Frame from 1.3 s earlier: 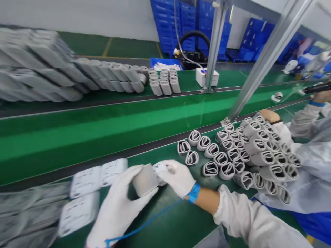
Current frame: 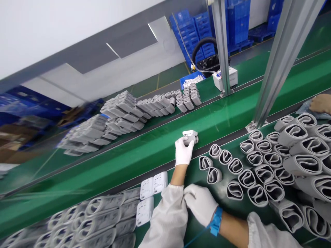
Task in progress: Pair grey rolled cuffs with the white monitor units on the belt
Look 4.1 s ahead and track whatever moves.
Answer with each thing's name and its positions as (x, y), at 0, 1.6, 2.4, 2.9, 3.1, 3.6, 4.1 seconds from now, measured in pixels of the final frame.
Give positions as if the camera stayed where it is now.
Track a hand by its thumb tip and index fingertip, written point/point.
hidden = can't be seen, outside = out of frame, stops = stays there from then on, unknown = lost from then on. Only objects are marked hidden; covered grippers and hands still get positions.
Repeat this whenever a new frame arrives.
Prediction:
grey rolled cuff: (189, 140) (223, 126) stops
white monitor unit: (190, 134) (206, 127) stops
grey rolled cuff: (205, 163) (188, 188) (193, 183) (196, 179) (198, 177) (199, 172) (197, 178)
white monitor unit: (160, 182) (160, 182) (166, 183) (187, 181) (189, 179) (186, 175) (181, 175)
left hand: (192, 142)/(187, 139) (184, 183)/(197, 173) (165, 194)/(168, 172) (189, 189)/(187, 175) (189, 186)/(188, 169) (192, 180)/(186, 163) (177, 168)/(179, 166)
right hand: (188, 196)/(180, 198) (174, 205)/(180, 181) (191, 179)/(189, 177) (195, 175)/(193, 168) (195, 176)/(195, 167) (191, 180)/(199, 162) (200, 173)/(196, 169)

